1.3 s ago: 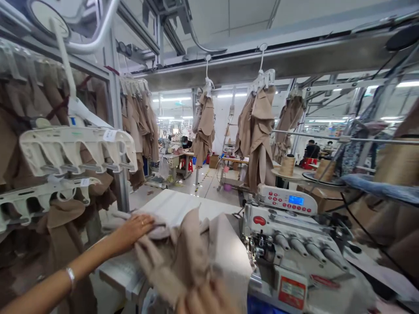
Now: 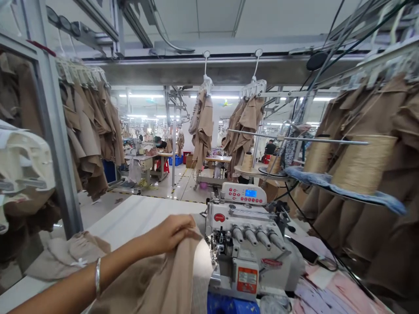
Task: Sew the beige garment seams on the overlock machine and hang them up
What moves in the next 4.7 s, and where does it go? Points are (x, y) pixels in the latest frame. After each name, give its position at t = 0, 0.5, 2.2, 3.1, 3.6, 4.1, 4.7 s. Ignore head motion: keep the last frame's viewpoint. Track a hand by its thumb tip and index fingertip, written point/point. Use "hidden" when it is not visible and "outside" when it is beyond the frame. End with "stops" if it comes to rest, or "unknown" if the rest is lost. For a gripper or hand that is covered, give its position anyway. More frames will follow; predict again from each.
beige garment body: (167, 275) (170, 300) (171, 287) (175, 279) (174, 274) (176, 274) (178, 268)
left hand: (191, 228)/(194, 232) (207, 255)/(208, 259) (211, 291)/(220, 274) unknown

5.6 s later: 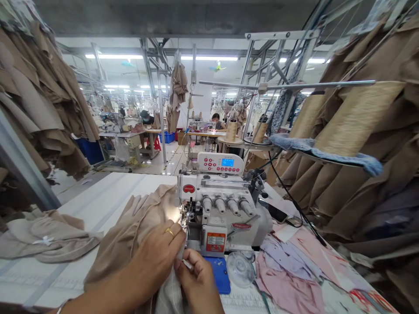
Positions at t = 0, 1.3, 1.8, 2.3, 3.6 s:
beige garment body: (139, 235) (140, 234) (141, 228) (144, 229) (138, 234)
left hand: (170, 243)/(183, 243) (173, 246)/(183, 226) (155, 255)/(165, 259) (172, 250)/(170, 257) (175, 259)/(184, 242)
right hand: (174, 256)/(176, 266) (186, 247)/(175, 261) (149, 269)/(149, 259) (175, 265)/(168, 255) (178, 278)/(174, 302)

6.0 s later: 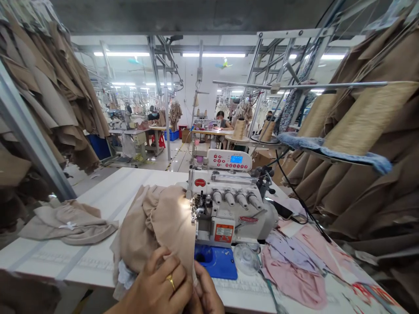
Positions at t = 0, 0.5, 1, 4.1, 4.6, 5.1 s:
beige garment body: (157, 231) (157, 231) (153, 230) (152, 251) (146, 244) (146, 244)
beige gathered fabric piece with white bow: (69, 223) (69, 223) (69, 223) (69, 223) (61, 225) (101, 275)
left hand: (185, 279)/(188, 280) (186, 286)/(191, 289) (191, 234)/(192, 226) (183, 213)/(189, 198) (84, 244)/(77, 234) (66, 228)/(58, 249)

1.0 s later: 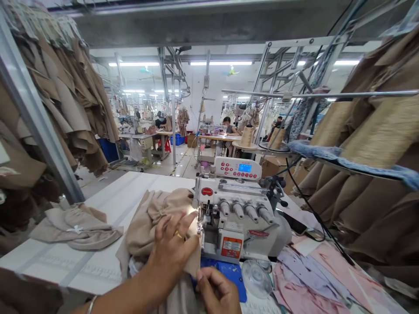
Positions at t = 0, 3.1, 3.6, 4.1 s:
beige garment body: (157, 240) (155, 263) (149, 255) (149, 255)
beige gathered fabric piece with white bow: (75, 227) (75, 227) (67, 230) (98, 293)
left hand: (196, 248)/(198, 239) (189, 224)/(195, 208) (89, 251)/(83, 240) (74, 242)/(64, 263)

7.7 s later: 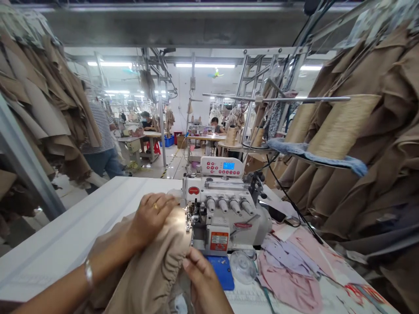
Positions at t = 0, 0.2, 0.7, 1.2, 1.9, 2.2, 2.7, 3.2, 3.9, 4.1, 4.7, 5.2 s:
beige garment body: (174, 292) (180, 291) (172, 308) (176, 311) (185, 303) (190, 311) (193, 312) (187, 300) (174, 301) (177, 302) (182, 293) outside
beige gathered fabric piece with white bow: (147, 257) (140, 252) (136, 257) (138, 250) (140, 246) (143, 246) (141, 244) (140, 241) (140, 238) (140, 240) (141, 235) (143, 246)
left hand: (173, 215)/(180, 208) (170, 290)/(176, 270) (154, 282)/(168, 269) (174, 262)/(182, 253) (176, 255)/(190, 244) (176, 276)/(184, 268) (186, 285)/(193, 268) (188, 256)/(193, 237) (179, 258)/(188, 243) (176, 260)/(189, 242) (163, 248)/(170, 248) (175, 285)/(185, 277)
right hand: (183, 260)/(180, 251) (188, 273)/(192, 254) (181, 287)/(178, 279) (178, 285)/(176, 281) (186, 251)/(178, 249) (185, 261)/(181, 256) (189, 260)/(184, 263) (187, 253)/(182, 256) (181, 274)/(195, 244) (177, 282)/(177, 254) (182, 263)/(174, 256) (184, 268)/(182, 281)

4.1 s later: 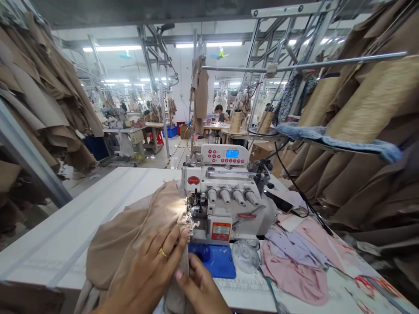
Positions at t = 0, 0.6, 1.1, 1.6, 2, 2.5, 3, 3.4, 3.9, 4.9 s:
beige garment body: (175, 292) (179, 286) (179, 310) (180, 308) (177, 306) (179, 301) (181, 281) (182, 280) (174, 283) (168, 301)
left hand: (175, 251)/(188, 233) (159, 241)/(167, 240) (172, 278)/(184, 268) (177, 282)/(187, 274) (183, 251)/(189, 242) (177, 243)/(188, 234) (182, 215)/(186, 212) (150, 275)/(161, 264) (143, 240)/(148, 226) (166, 279)/(181, 269)
right hand: (176, 273)/(177, 243) (180, 255)/(172, 247) (182, 261)/(180, 272) (181, 266)/(174, 275) (185, 264)/(183, 281) (185, 264)/(186, 281) (186, 235)/(186, 250) (194, 286)/(194, 259) (197, 295)/(185, 259) (182, 269)/(180, 249)

